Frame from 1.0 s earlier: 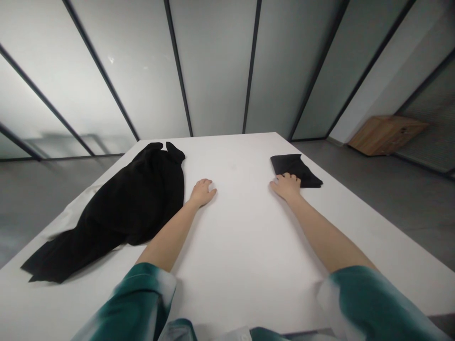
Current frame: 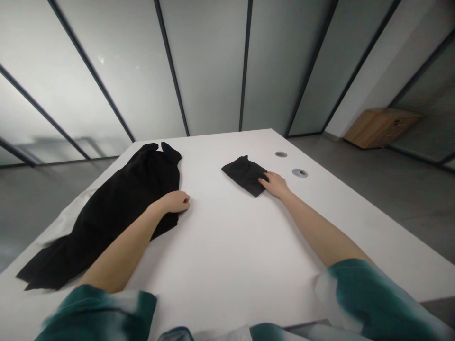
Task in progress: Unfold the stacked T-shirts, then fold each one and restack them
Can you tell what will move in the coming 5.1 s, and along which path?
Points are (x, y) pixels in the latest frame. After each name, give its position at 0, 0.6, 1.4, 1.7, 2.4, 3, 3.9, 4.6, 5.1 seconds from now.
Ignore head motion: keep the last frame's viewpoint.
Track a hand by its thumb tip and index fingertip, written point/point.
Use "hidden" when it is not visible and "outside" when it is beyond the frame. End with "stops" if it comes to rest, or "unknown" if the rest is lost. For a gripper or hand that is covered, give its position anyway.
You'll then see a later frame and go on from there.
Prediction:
black Nike T-shirt: (245, 175) (227, 185) (230, 200) (238, 187) (239, 188) (229, 181) (240, 188) (229, 182) (192, 187)
left hand: (187, 204)/(184, 207) (216, 205)/(213, 181) (232, 183)/(226, 186) (217, 181)/(216, 184) (207, 178)/(203, 172) (224, 187)/(226, 189) (206, 166)/(202, 164) (191, 147)/(190, 147) unknown
right hand: (258, 179)/(260, 175) (248, 182)/(248, 188) (244, 190)/(239, 181) (269, 170)/(263, 172) (245, 187)/(247, 182) (240, 191)/(237, 184) (239, 185)/(242, 191) (238, 134)/(228, 144) (273, 175)/(274, 182)

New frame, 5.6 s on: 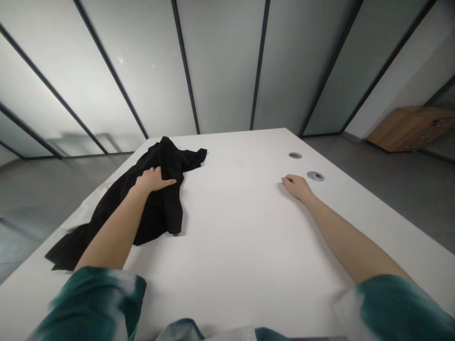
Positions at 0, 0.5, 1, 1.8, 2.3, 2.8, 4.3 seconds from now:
black Nike T-shirt: (176, 187) (153, 189) (146, 185) (136, 192) stops
right hand: (282, 180)/(284, 186) (282, 180)/(283, 186) (279, 178)/(278, 182) (255, 184)/(253, 175) (245, 192)/(250, 179) (244, 193)/(250, 179) unknown

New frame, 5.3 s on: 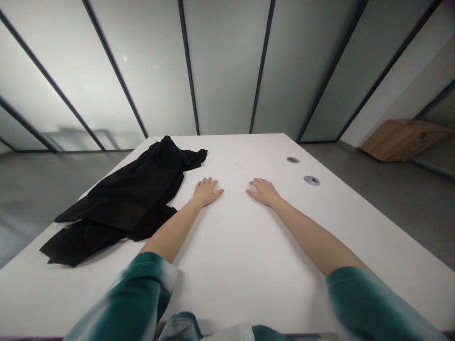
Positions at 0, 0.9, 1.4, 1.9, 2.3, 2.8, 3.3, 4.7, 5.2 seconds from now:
black Nike T-shirt: (135, 189) (137, 187) (160, 177) (227, 187) (228, 194) (230, 193) (237, 187) (233, 177) (238, 170)
left hand: (222, 190)/(216, 182) (183, 166)/(179, 165) (223, 181)/(222, 181) (209, 152)/(210, 154) (209, 163)/(207, 163) (221, 171)/(227, 174) (202, 188)/(200, 183) (225, 202)/(221, 191) (222, 182)/(226, 189)
right hand: (247, 191)/(249, 184) (253, 186)/(251, 188) (253, 185)/(251, 186) (253, 188)/(245, 182) (257, 182)/(254, 181) (251, 189)/(252, 184) (282, 163)/(280, 161) (261, 187)/(262, 190) (243, 201)/(244, 188)

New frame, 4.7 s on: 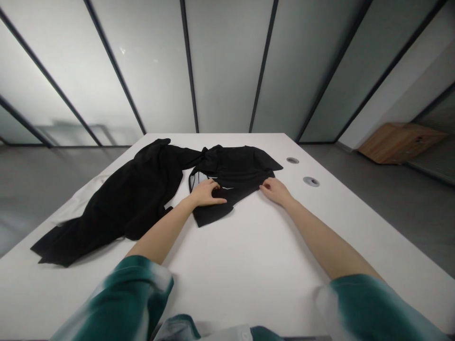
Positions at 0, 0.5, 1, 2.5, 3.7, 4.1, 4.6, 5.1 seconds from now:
black Nike T-shirt: (233, 176) (239, 169) (241, 171) (240, 195) (238, 210) (240, 204) (240, 201) (242, 200)
left hand: (224, 201)/(221, 191) (222, 181)/(225, 188) (223, 180)/(224, 181) (222, 192)/(218, 181) (222, 188)/(219, 183) (223, 184)/(220, 179) (223, 183)/(220, 176) (224, 182)/(221, 174)
right hand: (260, 187)/(261, 190) (242, 201)/(244, 187) (265, 179)/(259, 175) (261, 187)/(262, 180) (269, 183)/(268, 185) (283, 182)/(278, 180) (288, 191)/(283, 181) (303, 211)/(292, 191)

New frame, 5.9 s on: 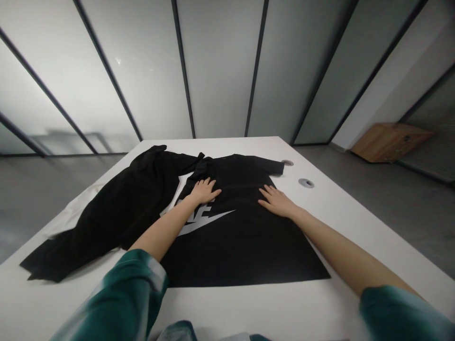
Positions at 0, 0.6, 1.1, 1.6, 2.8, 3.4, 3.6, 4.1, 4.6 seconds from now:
black Nike T-shirt: (238, 216) (242, 225) (240, 224) (239, 225) (237, 226) (232, 225) stops
left hand: (220, 191)/(214, 181) (220, 187)/(213, 182) (219, 188)/(214, 183) (219, 188)/(214, 183) (219, 189)/(215, 183) (186, 162)/(184, 158) (181, 166)/(179, 170) (195, 175)/(192, 175) (188, 164)/(179, 165)
right hand: (257, 201)/(258, 190) (287, 172)/(292, 176) unknown

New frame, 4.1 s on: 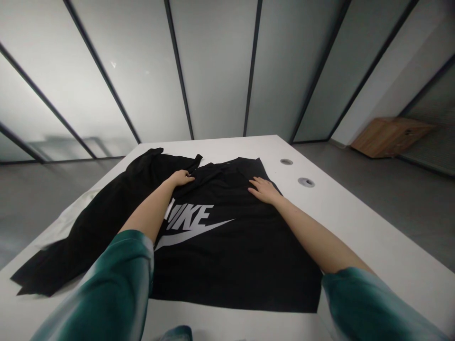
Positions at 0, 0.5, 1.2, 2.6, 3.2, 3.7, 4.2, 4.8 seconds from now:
left hand: (193, 178)/(189, 178) (185, 167)/(176, 168) (187, 163)/(184, 158) (226, 189)/(216, 181) (180, 170)/(174, 163) (175, 167)/(171, 165) (201, 159)/(201, 155) (210, 192)/(203, 177)
right hand: (248, 188)/(248, 181) (247, 189)/(248, 181) (247, 189)/(248, 181) (246, 190)/(248, 181) (265, 175)/(263, 176) (270, 175)/(268, 179) (268, 178)/(265, 181) (259, 186)/(257, 181)

